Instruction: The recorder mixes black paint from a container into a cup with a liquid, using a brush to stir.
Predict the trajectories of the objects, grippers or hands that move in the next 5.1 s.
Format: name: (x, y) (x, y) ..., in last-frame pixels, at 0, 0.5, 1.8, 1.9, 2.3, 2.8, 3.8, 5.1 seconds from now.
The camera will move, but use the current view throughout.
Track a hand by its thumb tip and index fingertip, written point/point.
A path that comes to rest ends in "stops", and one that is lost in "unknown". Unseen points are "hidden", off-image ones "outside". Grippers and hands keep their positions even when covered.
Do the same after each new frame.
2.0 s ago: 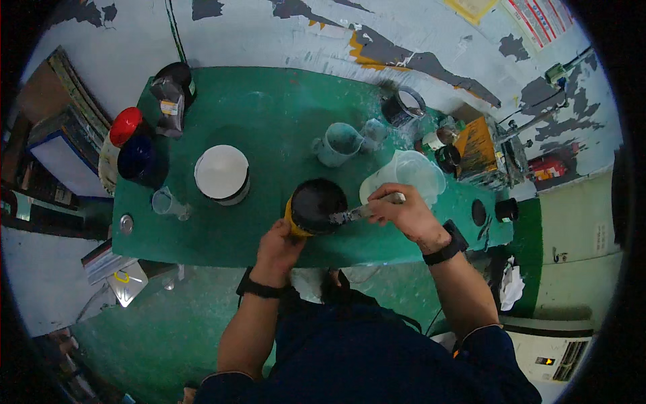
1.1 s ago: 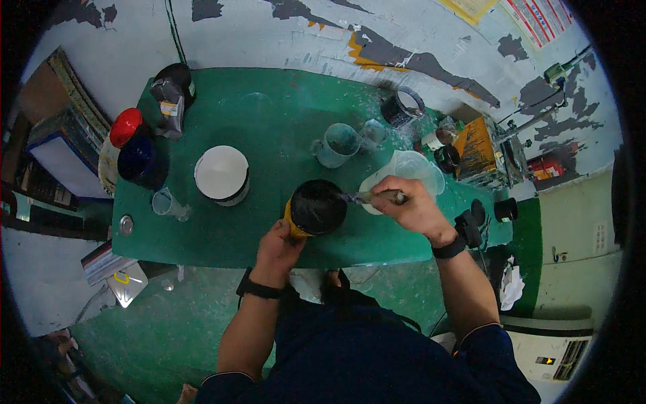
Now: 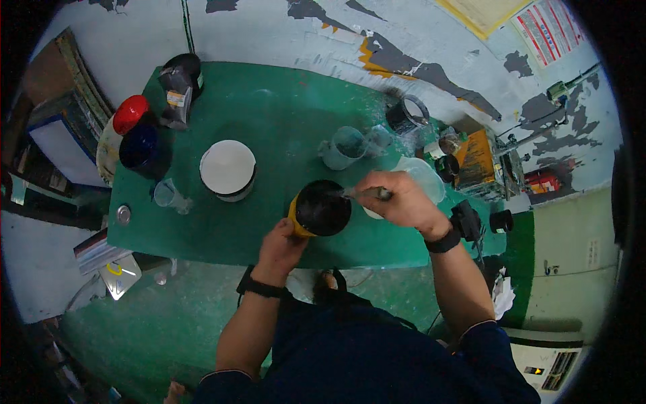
paint-stained stirring spatula: (361, 193) (357, 197) (361, 196) (362, 189) (362, 208) (366, 209) (377, 206) (369, 216)
right hand: (362, 200)/(362, 191) (359, 205)/(358, 196) (362, 196)/(362, 193) (364, 196)/(364, 188) (369, 203)/(368, 199) (372, 207)/(372, 201) (385, 210)/(384, 204) (375, 218)/(374, 212)

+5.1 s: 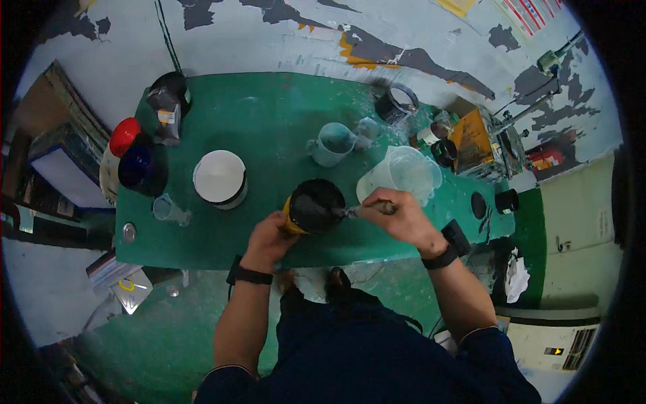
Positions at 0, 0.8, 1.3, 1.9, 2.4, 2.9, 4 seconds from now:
paint-stained stirring spatula: (362, 210) (366, 192) (356, 193) (343, 187) (351, 209) (358, 201) (354, 187)
right hand: (368, 211)/(368, 206) (370, 194)/(370, 190) (360, 200)/(362, 193) (352, 195)/(351, 186) (357, 199)/(359, 200) (365, 202)/(366, 196) (355, 195)/(357, 187)

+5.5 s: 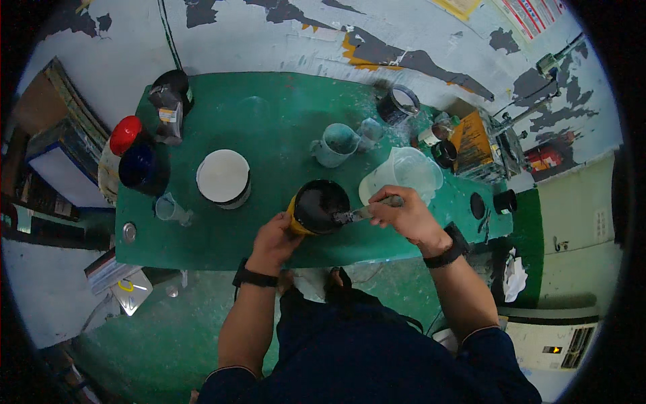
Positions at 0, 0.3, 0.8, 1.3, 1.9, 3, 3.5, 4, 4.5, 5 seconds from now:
paint-stained stirring spatula: (366, 211) (374, 196) (369, 194) (368, 194) (354, 188) (354, 198) (362, 204) (363, 195) (357, 186) (361, 188)
right hand: (372, 210)/(372, 207) (381, 199)/(382, 194) (375, 197)/(377, 194) (375, 195)/(376, 190) (359, 195)/(359, 187) (359, 195)/(361, 194) (367, 201)/(368, 196) (366, 201)/(365, 193) (360, 192)/(361, 187) (364, 188)/(366, 184)

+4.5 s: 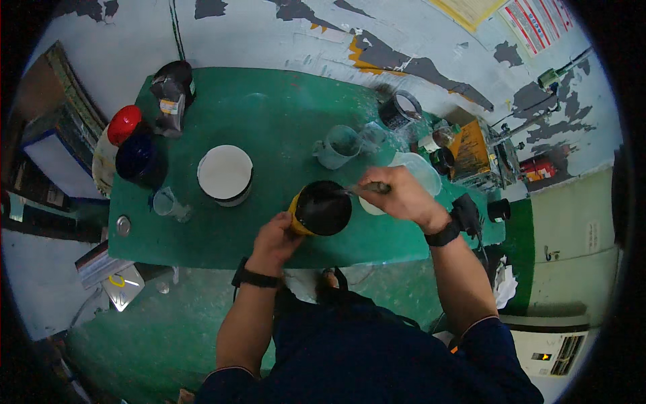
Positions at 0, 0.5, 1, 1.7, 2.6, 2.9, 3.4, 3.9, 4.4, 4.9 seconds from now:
paint-stained stirring spatula: (360, 189) (364, 191) (339, 201) (360, 188) (360, 209) (357, 191) (351, 190) (356, 205) (359, 211) (362, 208)
right hand: (363, 195)/(365, 190) (367, 192)/(369, 187) (339, 211)/(333, 200) (364, 195)/(363, 187) (362, 212)/(366, 204) (360, 201)/(360, 192) (353, 201)/(354, 192) (359, 205)/(359, 200) (365, 210)/(365, 203) (368, 212)/(366, 203)

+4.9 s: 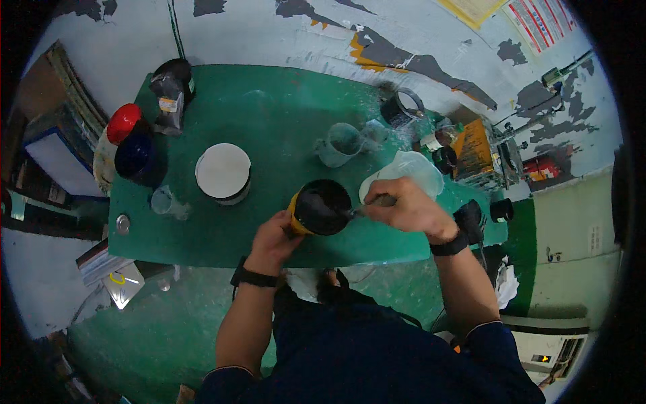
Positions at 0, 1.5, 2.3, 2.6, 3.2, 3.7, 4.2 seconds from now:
paint-stained stirring spatula: (364, 208) (357, 186) (373, 200) (360, 189) (356, 199) stops
right hand: (370, 212)/(369, 203) (360, 193)/(359, 185) (376, 205)/(377, 199) (361, 199)/(361, 189) (362, 197)/(365, 195) (356, 205)/(360, 191) (355, 209)/(354, 191)

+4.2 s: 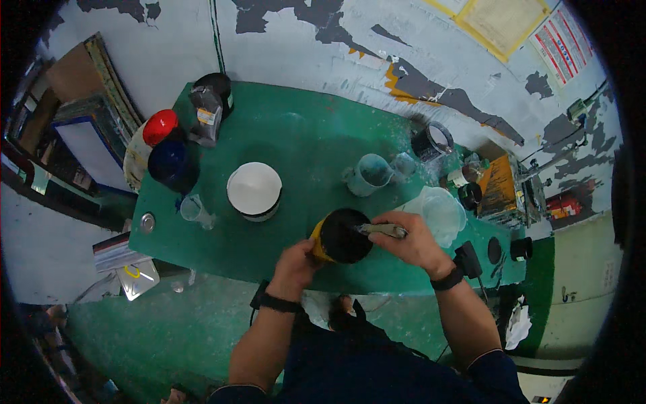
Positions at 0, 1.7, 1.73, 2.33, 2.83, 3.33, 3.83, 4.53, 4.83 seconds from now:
paint-stained stirring spatula: (378, 229) (382, 235) (380, 236) (382, 238) (385, 240) (389, 238) (394, 234) (382, 236) (387, 231)
right hand: (374, 240)/(374, 222) (385, 242)/(385, 229) (382, 242)/(381, 229) (383, 240)/(382, 231) (385, 241)/(386, 237) (387, 244)/(390, 236) (389, 243)/(389, 230) (380, 239)/(380, 233) (385, 239)/(386, 227)

